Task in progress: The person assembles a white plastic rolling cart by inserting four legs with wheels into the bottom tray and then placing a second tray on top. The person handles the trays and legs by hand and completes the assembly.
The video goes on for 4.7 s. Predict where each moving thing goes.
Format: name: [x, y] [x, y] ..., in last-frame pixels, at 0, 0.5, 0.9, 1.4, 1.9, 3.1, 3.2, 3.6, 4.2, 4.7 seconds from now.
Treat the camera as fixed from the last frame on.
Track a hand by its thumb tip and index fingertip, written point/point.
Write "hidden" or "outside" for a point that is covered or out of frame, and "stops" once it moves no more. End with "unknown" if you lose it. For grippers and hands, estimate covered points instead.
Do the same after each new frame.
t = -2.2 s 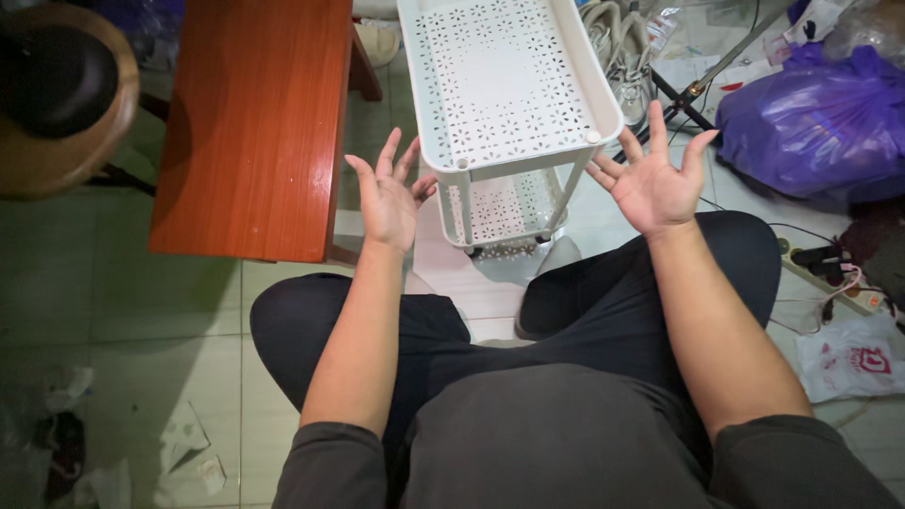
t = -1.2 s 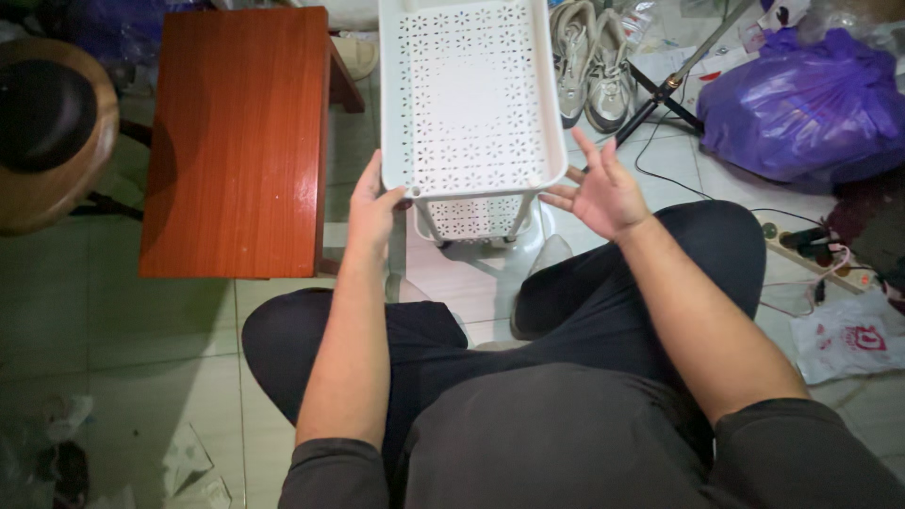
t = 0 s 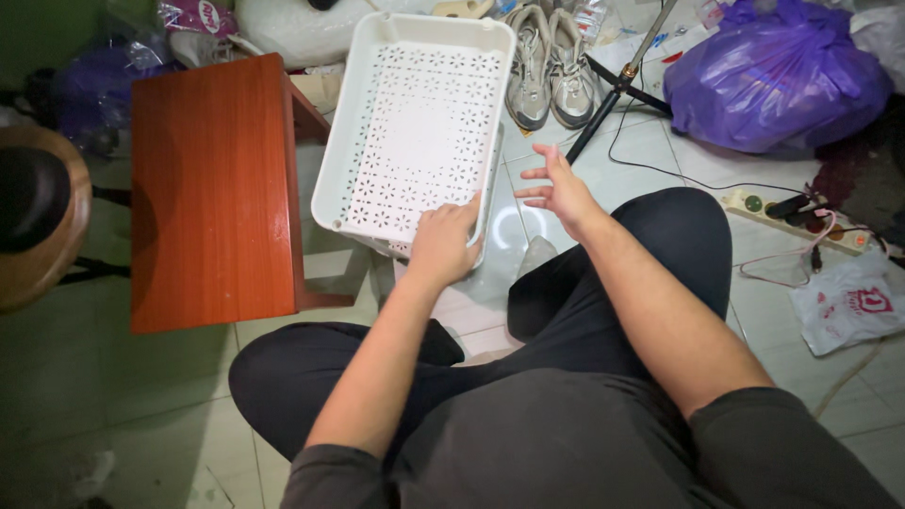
white perforated plastic tray: [420, 133] [438, 133] [431, 131] [432, 119] [394, 133] [433, 144] [433, 141] [431, 120] [418, 110] [404, 75]
white wheeled cart base with four legs: [403, 249] [457, 216] [453, 221] [444, 215] [421, 239] [483, 250] [477, 245] [455, 233] [452, 228] [452, 210]
left hand: [481, 240]/[477, 191] [374, 235]/[393, 223] [384, 232]/[333, 194] [355, 208]/[343, 216] [375, 203]/[345, 178] [450, 270]/[457, 245] [440, 259]/[448, 237] [420, 234]/[417, 221] [411, 216]/[413, 207] [449, 172]/[474, 126]
right hand: [555, 148]/[535, 148] [556, 151]/[570, 124] [557, 149]/[567, 119] [577, 136]/[557, 121] [511, 191]/[494, 198] [547, 171]/[548, 151] [544, 173]/[547, 155] [551, 170]/[552, 160] [500, 207]/[494, 200] [491, 159]/[473, 168]

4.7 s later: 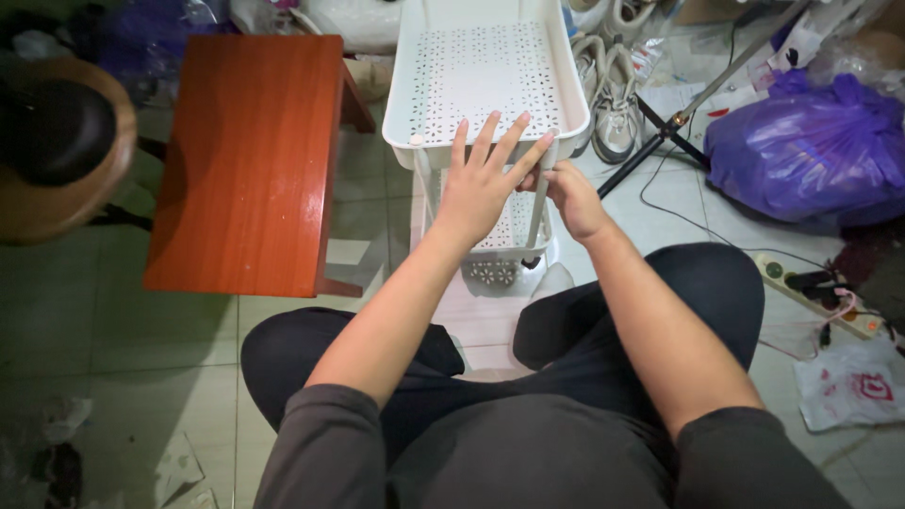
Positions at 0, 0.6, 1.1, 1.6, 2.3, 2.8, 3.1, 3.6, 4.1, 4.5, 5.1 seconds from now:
white perforated plastic tray: [484, 68] [486, 59] [487, 59] [494, 62] [485, 78] [473, 71] [478, 74] [480, 76] [480, 83] [470, 95] [474, 105]
white wheeled cart base with four legs: [502, 212] [506, 201] [506, 200] [508, 193] [492, 195] [487, 191] [505, 192] [503, 192] [494, 196] [474, 214] [475, 224]
left hand: [510, 174]/[550, 133] [526, 142]/[559, 104] [522, 141]/[557, 104] [500, 175]/[514, 140] [459, 192]/[458, 175] [460, 180]/[456, 161] [459, 180]/[457, 159] [459, 174]/[454, 153] [450, 192]/[451, 171] [439, 211]/[441, 190] [420, 197]/[397, 177]
right hand: [550, 169]/[528, 173] [568, 143]/[539, 163] [569, 140]/[547, 171] [584, 147]/[552, 162] [610, 145]/[607, 153] [483, 199]/[480, 190] [474, 186]/[455, 200] [475, 186]/[463, 209] [461, 204]/[455, 204] [529, 181]/[527, 165] [561, 181]/[559, 171]

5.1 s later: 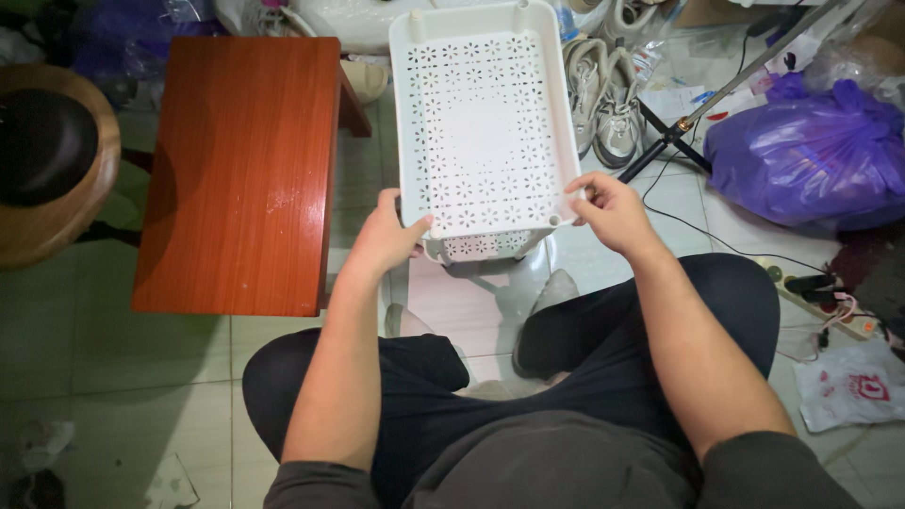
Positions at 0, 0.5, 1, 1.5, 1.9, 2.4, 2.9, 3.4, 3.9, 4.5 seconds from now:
white perforated plastic tray: [481, 124] [485, 145] [482, 149] [484, 138] [499, 129] [502, 133] [492, 127] [475, 120] [501, 127] [494, 113]
white wheeled cart base with four legs: [481, 246] [464, 268] [505, 249] [507, 230] [484, 221] [488, 225] [495, 227] [483, 246] [472, 258] [470, 235]
left hand: [426, 220]/[400, 197] [379, 188]/[355, 160] [512, 281]/[516, 238] [464, 249]/[485, 221] [406, 200]/[415, 198] [513, 251]/[507, 200] [500, 235]/[487, 191] [464, 210]/[428, 163] [446, 206]/[444, 159] [463, 234]/[466, 201]
right hand: [568, 202]/[566, 191] [516, 278]/[499, 261] [569, 218]/[561, 183] [563, 214]/[554, 181] [533, 243]/[520, 220] [638, 194]/[611, 167] [604, 209]/[593, 193] [529, 254]/[515, 222] [484, 255]/[481, 239] [477, 230]/[470, 211]

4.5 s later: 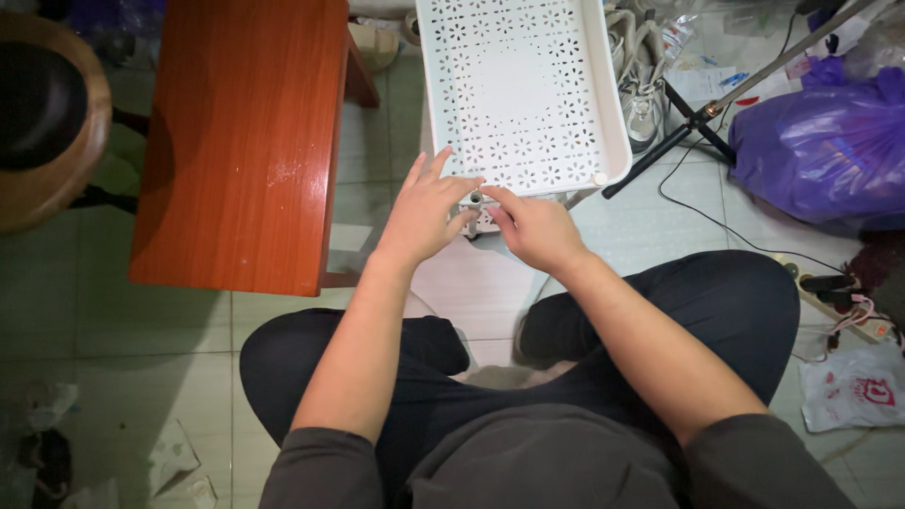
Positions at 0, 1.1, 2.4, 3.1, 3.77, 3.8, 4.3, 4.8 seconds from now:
white perforated plastic tray: [518, 88] [519, 74] [515, 73] [519, 70] [507, 71] stops
white wheeled cart base with four legs: [484, 218] [529, 206] [524, 203] [527, 202] [495, 203] [494, 202] [502, 202] [515, 207]
left hand: [477, 216]/[482, 182] [485, 186]/[487, 164] [459, 183]/[456, 168] [465, 178]/[466, 167] [442, 176]/[440, 171] [440, 175]/[438, 171] [445, 176]/[440, 165] [504, 178]/[523, 154]
right hand: [492, 213]/[486, 192] [490, 193]/[469, 204] [494, 185]/[470, 203] [500, 181]/[481, 208] [529, 232]/[528, 224] [542, 236]/[543, 231] [584, 172]/[560, 178] [583, 178]/[554, 181]

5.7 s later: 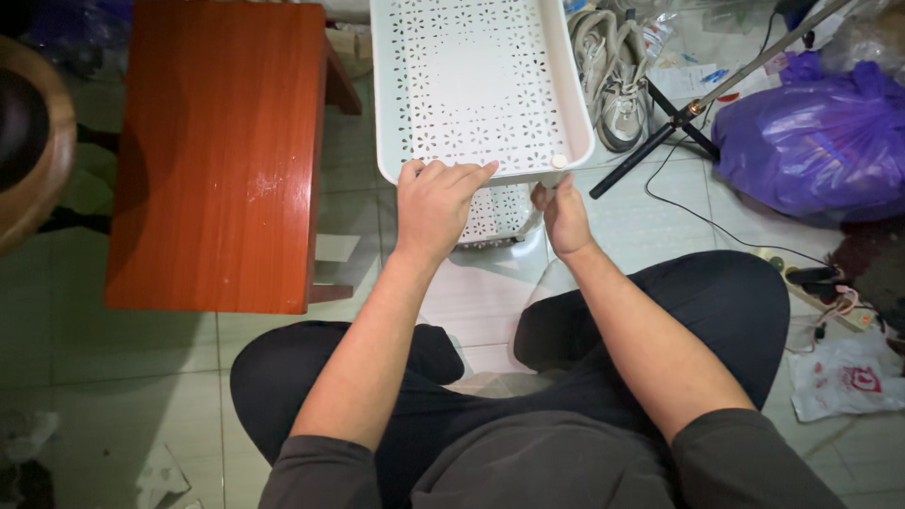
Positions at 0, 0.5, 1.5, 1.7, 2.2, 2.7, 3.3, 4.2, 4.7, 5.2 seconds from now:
white perforated plastic tray: [475, 75] [469, 86] [470, 94] [471, 92] [470, 90] [473, 89] [472, 89] [474, 87] [471, 87] [482, 81]
white wheeled cart base with four legs: [492, 209] [496, 217] [475, 219] stops
left hand: [474, 182]/[492, 165] [481, 206]/[493, 192] [412, 190]/[404, 176] [413, 188]/[404, 171] [413, 190]/[400, 162] [415, 194]/[398, 148] [414, 193]/[397, 148] [410, 193]/[399, 147] [405, 197]/[393, 144] [405, 202]/[390, 152]
right hand: [567, 177]/[538, 183] [585, 165]/[545, 158] [557, 171]/[547, 158] [558, 169]/[547, 156] [552, 168]/[546, 143] [555, 173]/[553, 141] [555, 176]/[555, 139] [563, 175]/[565, 119] [559, 178]/[563, 118] [559, 179]/[560, 130]

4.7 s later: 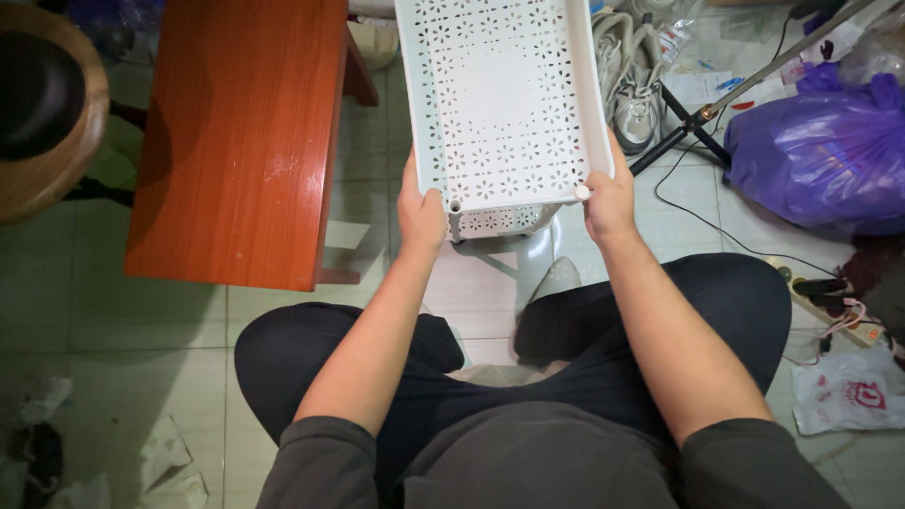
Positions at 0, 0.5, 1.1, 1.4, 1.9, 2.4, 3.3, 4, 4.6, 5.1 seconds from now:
white perforated plastic tray: [501, 86] [511, 81] [490, 78] [447, 72] [306, 122] [284, 149] [273, 141] [250, 123] [241, 128] [241, 128]
white wheeled cart base with four legs: [498, 221] [498, 221] [498, 221] [498, 221] [498, 221] [498, 221] [498, 221] [498, 221] [498, 221] [479, 162]
left hand: [430, 193]/[420, 140] [429, 198]/[417, 147] [411, 189]/[396, 130] [361, 192]/[323, 121] [245, 252]/[252, 216] [227, 274]/[237, 244] [284, 263]/[300, 251] [220, 242]/[236, 229] [415, 219]/[421, 176] [456, 225]/[457, 210]
right hand: [584, 180]/[591, 119] [583, 181]/[587, 132] [577, 182]/[596, 115] [540, 173]/[543, 99] [409, 199]/[378, 144] [380, 221]/[345, 175] [353, 249]/[304, 247] [290, 255]/[241, 240] [480, 177]/[477, 139] [539, 222]/[537, 206]

